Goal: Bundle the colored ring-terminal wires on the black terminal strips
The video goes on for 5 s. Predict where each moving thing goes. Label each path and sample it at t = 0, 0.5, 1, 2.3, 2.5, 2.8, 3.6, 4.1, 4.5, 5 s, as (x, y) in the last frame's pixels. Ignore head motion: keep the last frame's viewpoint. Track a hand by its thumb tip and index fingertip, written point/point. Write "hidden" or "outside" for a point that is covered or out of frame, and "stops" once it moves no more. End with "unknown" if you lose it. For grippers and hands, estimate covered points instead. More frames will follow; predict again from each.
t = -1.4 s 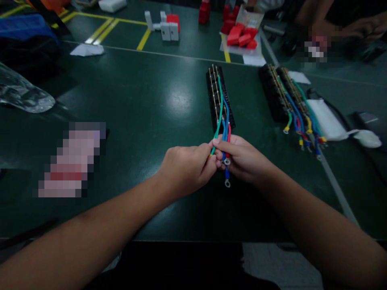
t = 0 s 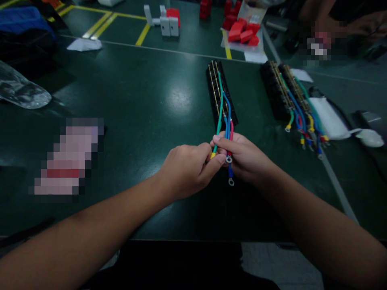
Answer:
left hand: (221, 155)/(207, 163) (212, 155)/(203, 163) (215, 155)/(203, 167) (215, 157)/(203, 166) stops

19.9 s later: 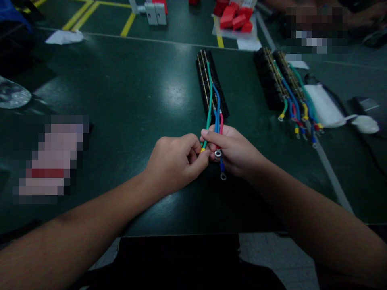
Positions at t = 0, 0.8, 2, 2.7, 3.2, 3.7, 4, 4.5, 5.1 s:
left hand: (205, 153)/(198, 158) (203, 148)/(195, 158) (203, 147)/(197, 156) (204, 147)/(198, 155) (206, 146)/(198, 159) (203, 150)/(193, 157) (211, 153)/(198, 159) (198, 146)/(191, 157) (200, 138)/(189, 152)
right hand: (197, 131)/(209, 139) (193, 132)/(210, 141) (199, 131)/(208, 138) (201, 131)/(208, 138) (204, 126)/(206, 135) (199, 131)/(205, 138) (197, 130)/(210, 141) (203, 134)/(201, 139) (199, 137)/(207, 142)

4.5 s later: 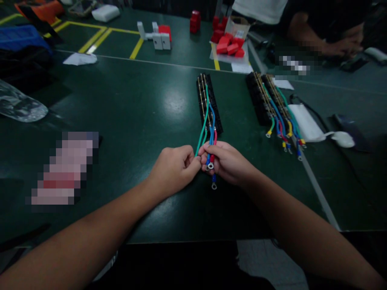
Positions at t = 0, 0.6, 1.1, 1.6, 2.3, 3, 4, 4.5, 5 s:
left hand: (197, 158)/(190, 168) (199, 152)/(189, 164) (201, 152)/(191, 165) (187, 149)/(192, 141) (206, 156)/(202, 171) (204, 159)/(201, 170) (208, 166)/(198, 169) (202, 161)/(196, 170) (203, 165)/(197, 169)
right hand: (202, 147)/(200, 152) (198, 150)/(205, 155) (199, 150)/(206, 155) (198, 149)/(208, 149) (203, 145)/(210, 154) (201, 147)/(206, 151) (202, 148)/(204, 154) (200, 149)/(205, 155) (198, 149)/(205, 157)

